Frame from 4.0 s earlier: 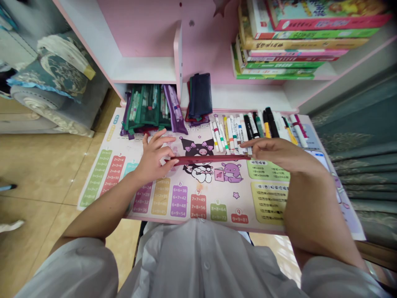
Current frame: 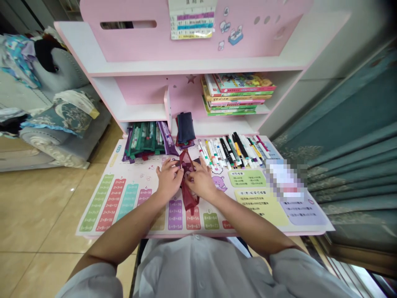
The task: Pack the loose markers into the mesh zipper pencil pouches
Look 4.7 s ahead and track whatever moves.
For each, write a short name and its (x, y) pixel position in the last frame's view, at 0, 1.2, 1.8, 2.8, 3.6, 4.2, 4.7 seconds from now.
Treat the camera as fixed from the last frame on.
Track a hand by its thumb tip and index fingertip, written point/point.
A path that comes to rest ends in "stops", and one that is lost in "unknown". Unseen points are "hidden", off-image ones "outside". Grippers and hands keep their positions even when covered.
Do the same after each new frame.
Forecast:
white marker with pink band: (202, 153) (202, 152) (185, 173) hidden hidden hidden hidden
white marker with green band: (206, 152) (206, 152) (206, 152) (204, 151) (204, 149) (184, 169) (184, 171)
right hand: (186, 178)/(188, 181) (201, 162)/(203, 165) (187, 181)/(191, 186) (205, 158)/(207, 156) (202, 157)/(204, 157) (186, 177)/(188, 178) (185, 173)/(187, 175)

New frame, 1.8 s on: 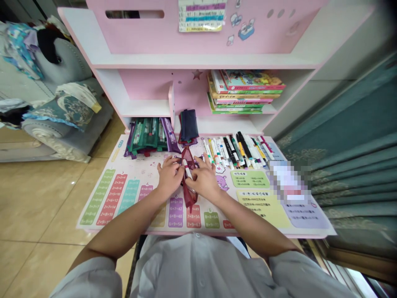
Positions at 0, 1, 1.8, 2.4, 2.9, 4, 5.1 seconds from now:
white marker with green band: (207, 150) (207, 149) (207, 147) (186, 167) (186, 169) hidden hidden
white marker with light green band: hidden hidden hidden (208, 151) (208, 151) (207, 155) (187, 167)
right hand: (189, 179)/(193, 184) (208, 157)/(210, 155) (205, 156)/(207, 156) (188, 175)/(190, 176) (187, 171)/(189, 173) (205, 154)/(207, 155) (186, 173)/(188, 175)

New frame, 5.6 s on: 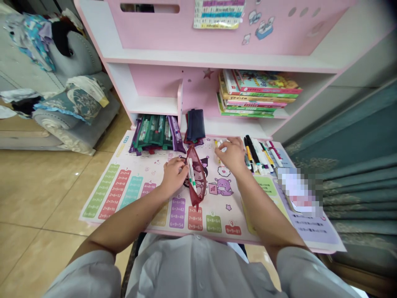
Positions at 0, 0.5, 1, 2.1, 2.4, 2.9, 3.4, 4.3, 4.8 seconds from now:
white marker with teal band: hidden (225, 152) (225, 153) (197, 176) (193, 169) hidden hidden hidden hidden
right hand: (216, 150)/(216, 151) (226, 153)/(232, 148) (225, 155)/(231, 152) (194, 170)/(197, 174) (192, 172)/(195, 174) (195, 165)/(196, 168) (218, 154)/(219, 152) (221, 154)/(225, 151) (218, 155)/(221, 154)

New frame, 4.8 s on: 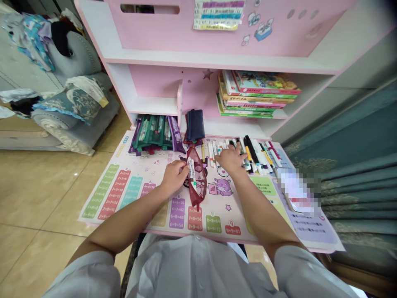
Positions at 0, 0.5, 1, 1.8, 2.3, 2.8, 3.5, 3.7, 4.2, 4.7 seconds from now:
white marker with orange band: (211, 153) (209, 154) (199, 160) (193, 170) hidden hidden hidden hidden hidden hidden
white marker with printed barrel: hidden hidden hidden hidden hidden (213, 149) (212, 149) (206, 153) (193, 169) (192, 168)
right hand: (217, 155)/(221, 154) (216, 154)/(219, 153) (199, 172)/(203, 176) (193, 177)/(195, 173) (198, 166)/(200, 169) (210, 155)/(214, 155) (210, 157)/(212, 158) (206, 161)/(207, 164) (194, 172)/(196, 175) (191, 174)/(193, 173)

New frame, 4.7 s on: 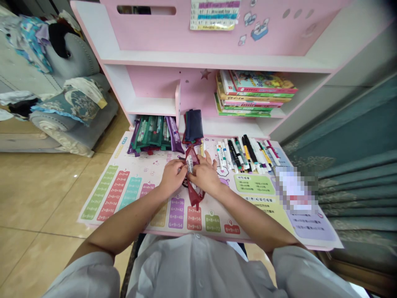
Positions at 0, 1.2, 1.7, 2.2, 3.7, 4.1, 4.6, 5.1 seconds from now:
dark red mesh zipper pouch: (194, 178) (195, 177) (195, 177) (195, 178) (195, 178) (194, 181) (182, 184) (186, 179)
slim white marker: hidden (206, 151) (207, 150) (195, 169) hidden hidden hidden hidden
left hand: (186, 166)/(185, 172) (186, 165)/(186, 172) (186, 165)/(186, 171) (186, 166)/(185, 172) (187, 168)/(187, 174) (185, 172)/(186, 176) (178, 170)/(180, 173) (181, 164)/(184, 168)
right hand: (190, 174)/(192, 173) (204, 159)/(210, 155) (204, 159)/(209, 159) (194, 173)/(197, 173) (205, 157)/(196, 146) (204, 158)/(196, 150) (205, 167)/(205, 167) (207, 176)/(211, 178)

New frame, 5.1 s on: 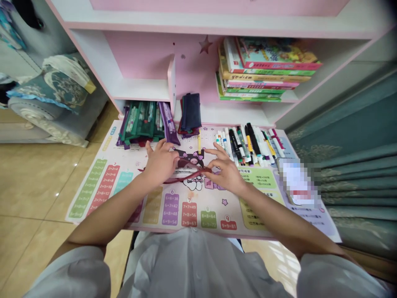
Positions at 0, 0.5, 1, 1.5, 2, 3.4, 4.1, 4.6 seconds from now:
dark red mesh zipper pouch: (180, 175) (176, 172) (178, 168) (178, 168) (179, 167) (182, 168) stops
left hand: (175, 158)/(178, 162) (196, 161)/(196, 165) (211, 163)/(208, 167) (206, 165)/(204, 170) (205, 165)/(203, 171) (199, 164)/(198, 171) (199, 164)/(197, 169) (198, 163)/(195, 169)
right hand: (203, 171)/(208, 173) (206, 174)/(206, 176) (207, 171)/(210, 174) (209, 172)/(210, 172) (209, 173)/(210, 172) (211, 172)/(212, 171) stops

